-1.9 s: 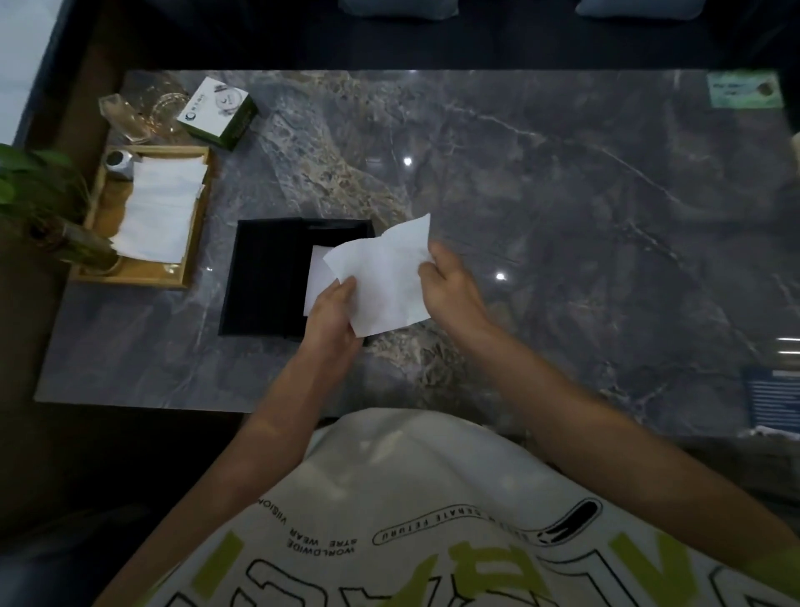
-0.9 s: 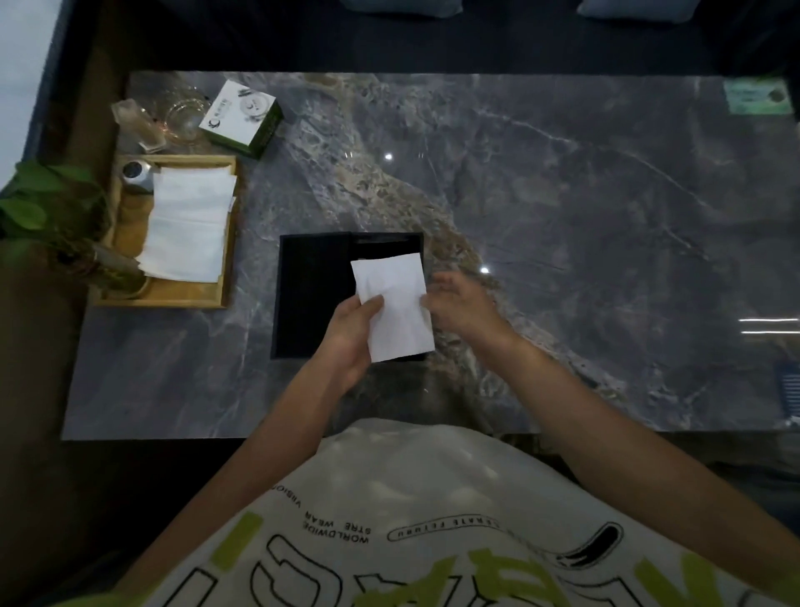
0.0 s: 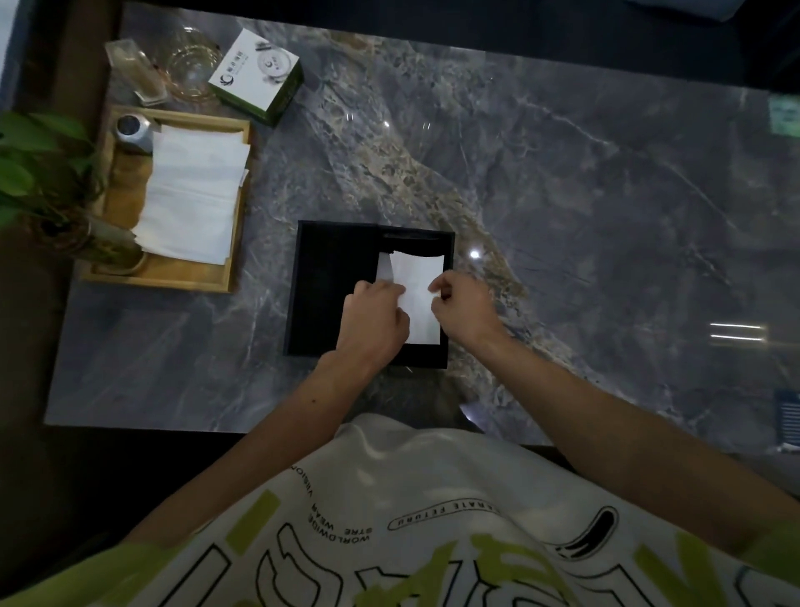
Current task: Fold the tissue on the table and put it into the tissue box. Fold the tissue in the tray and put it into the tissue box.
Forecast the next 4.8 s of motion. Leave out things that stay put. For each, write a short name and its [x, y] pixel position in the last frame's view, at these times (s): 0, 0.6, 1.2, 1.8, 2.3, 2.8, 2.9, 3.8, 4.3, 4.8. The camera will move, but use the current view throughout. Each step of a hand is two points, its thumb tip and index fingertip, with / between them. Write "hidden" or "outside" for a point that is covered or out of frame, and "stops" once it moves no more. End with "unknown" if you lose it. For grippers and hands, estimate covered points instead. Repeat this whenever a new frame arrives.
white paper tissue: [418, 298] [413, 296] [412, 288] [409, 295] [399, 301] [393, 316] stops
stack of white tissues: [194, 194] [194, 194] [194, 194] [194, 194] [194, 194] [194, 194] [194, 194] [200, 189] [212, 200] [211, 208]
left hand: [396, 306]/[400, 290] [396, 330]/[392, 293] [408, 336]/[408, 287] [403, 336]/[401, 294] [370, 323]/[380, 288] [217, 250]/[199, 218] [196, 237]/[173, 204] [183, 190]/[139, 173] [188, 185]/[170, 187] [188, 197]/[186, 187]
right hand: [440, 299]/[430, 289] [434, 306]/[437, 305] [430, 320]/[419, 297] [428, 328]/[422, 299] [403, 295]/[388, 264] [280, 250]/[281, 227] [260, 242]/[268, 221] [215, 203]/[228, 201] [224, 195]/[240, 193] [234, 189]/[237, 186]

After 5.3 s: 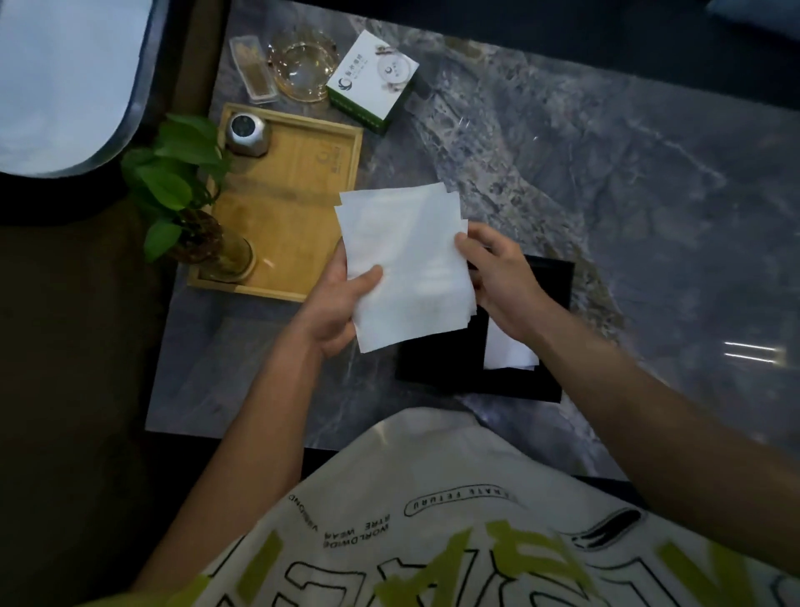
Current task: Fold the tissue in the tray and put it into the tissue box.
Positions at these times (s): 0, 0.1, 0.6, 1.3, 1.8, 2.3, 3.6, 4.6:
stack of white tissues: [406, 265] [420, 271] [525, 317] [572, 340] [531, 321] [509, 326] [537, 351] [534, 357]
left hand: [384, 270]/[376, 232] [402, 279]/[396, 239] [511, 324]/[500, 274] [554, 356]/[537, 302] [520, 338]/[505, 284] [490, 325]/[478, 283] [473, 326]/[504, 335] [511, 332]/[507, 287]
right hand: [456, 237]/[444, 232] [484, 242]/[476, 244] [589, 272]/[596, 282] [635, 277]/[638, 288] [606, 254]/[568, 274] [544, 337]/[527, 306] [586, 337]/[592, 350] [558, 346]/[561, 302]

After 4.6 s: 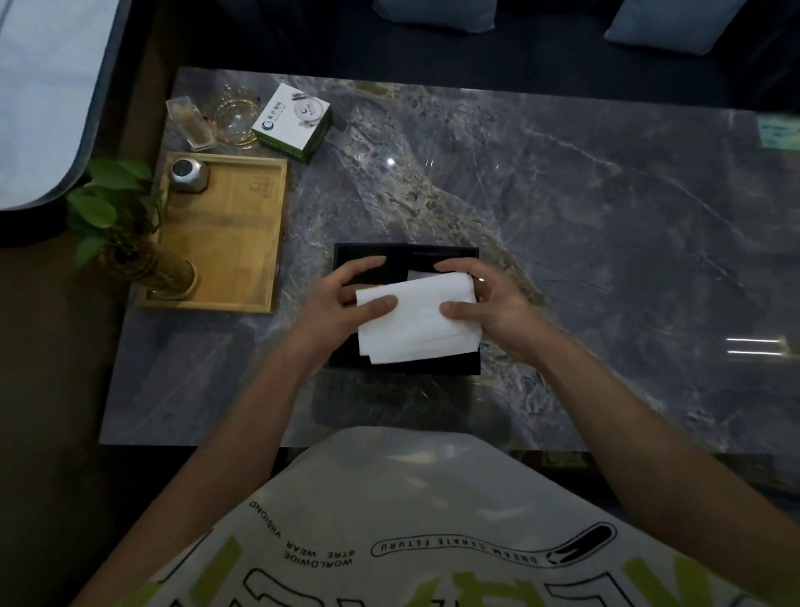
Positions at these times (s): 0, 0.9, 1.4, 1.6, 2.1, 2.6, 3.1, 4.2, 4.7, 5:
stack of white tissues: [419, 319] [425, 326] [435, 344] [437, 341] [445, 311] [441, 307] [437, 304] [438, 308] [443, 312] [441, 314]
left hand: [392, 298]/[386, 261] [408, 320]/[418, 298] [401, 330]/[416, 324] [406, 330]/[418, 321] [424, 325]/[420, 299] [429, 325]/[430, 318] [428, 328]/[426, 312] [437, 337]/[429, 307] [412, 329]/[424, 303] [374, 323]/[353, 282]
right hand: [438, 307]/[435, 269] [447, 295]/[445, 264] [442, 341]/[446, 318] [446, 339]/[449, 313] [464, 308]/[467, 270] [465, 312]/[446, 277] [458, 324]/[452, 319] [456, 332]/[445, 313] [464, 311]/[452, 285] [480, 322]/[476, 281]

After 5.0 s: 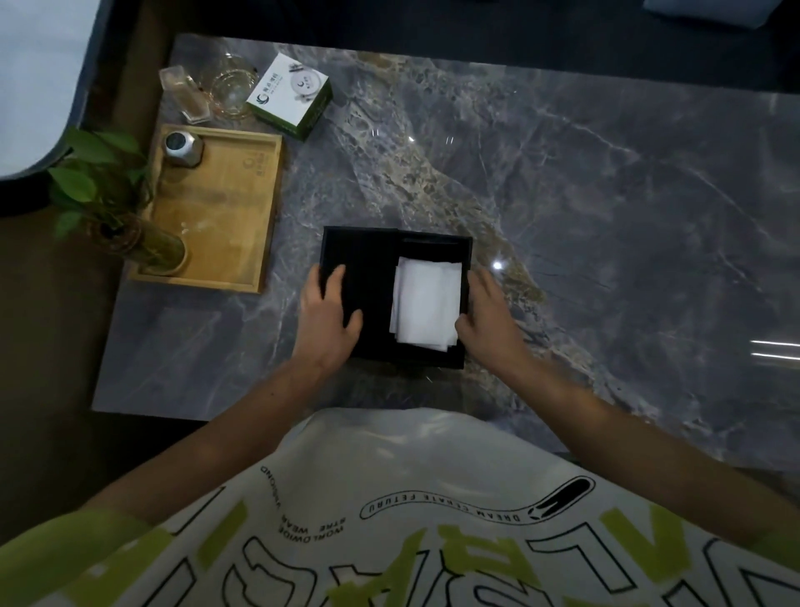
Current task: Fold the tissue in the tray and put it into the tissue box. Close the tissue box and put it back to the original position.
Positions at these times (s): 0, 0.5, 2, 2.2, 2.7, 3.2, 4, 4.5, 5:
black tissue box: [394, 297] [391, 293] [427, 299] [427, 299] [429, 300] [424, 294] [402, 260] [385, 276] [319, 299]
white paper tissue: hidden hidden hidden hidden hidden hidden hidden [382, 247] [318, 285]
left hand: [357, 311]/[338, 267] [308, 287]/[319, 305] [447, 315]/[386, 256] [429, 315]/[394, 276] [411, 315]/[397, 284] [391, 257]/[404, 279] [334, 232]/[381, 246] [343, 258]/[365, 251] [276, 325]/[282, 273]
right hand: [466, 315]/[466, 272] [466, 291]/[453, 300] [501, 271]/[459, 295] [495, 274]/[455, 295] [485, 268]/[452, 291] [458, 261]/[441, 280] [456, 237]/[433, 245] [425, 243]/[413, 250] [350, 302]/[341, 286]

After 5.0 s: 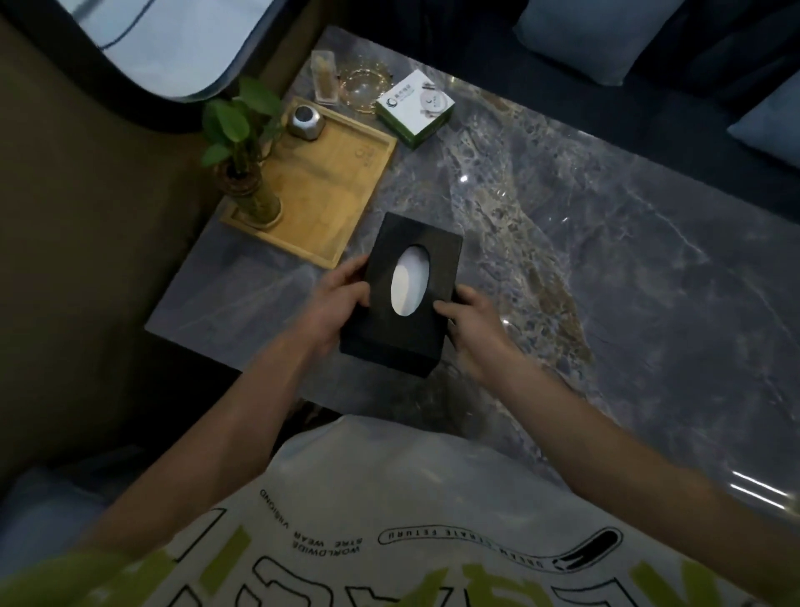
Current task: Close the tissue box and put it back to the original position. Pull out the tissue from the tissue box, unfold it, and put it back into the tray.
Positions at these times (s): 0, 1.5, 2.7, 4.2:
black tissue box: [404, 293] [200, 291] [192, 281] [192, 281]
white paper tissue: [410, 280] [195, 288] [194, 276] [177, 280]
left hand: [366, 304]/[380, 259] [167, 308]/[160, 267] [217, 330]/[143, 279] [217, 333]/[139, 279]
right hand: [433, 305]/[427, 288] [222, 323]/[220, 312] [191, 300]/[204, 284] [189, 263]/[190, 266]

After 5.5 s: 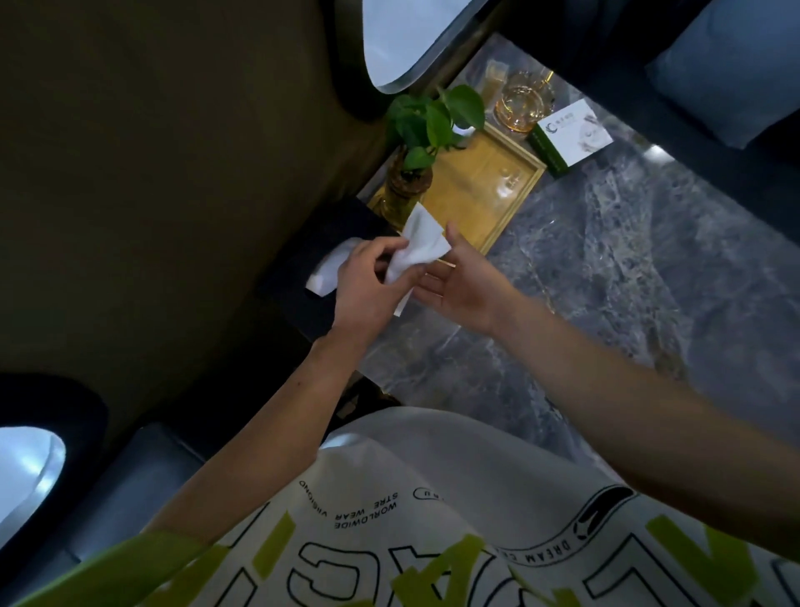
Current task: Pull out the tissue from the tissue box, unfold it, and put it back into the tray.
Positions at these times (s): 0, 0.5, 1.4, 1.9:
white paper tissue: [419, 248] [455, 253] [485, 224] [471, 210]
left hand: [424, 265]/[408, 243] [458, 265]/[458, 253] [450, 248]/[456, 245] [442, 249]/[448, 243]
right hand: [441, 227]/[412, 249] [462, 250]/[464, 253] [519, 185]/[518, 183] [493, 168]/[486, 165]

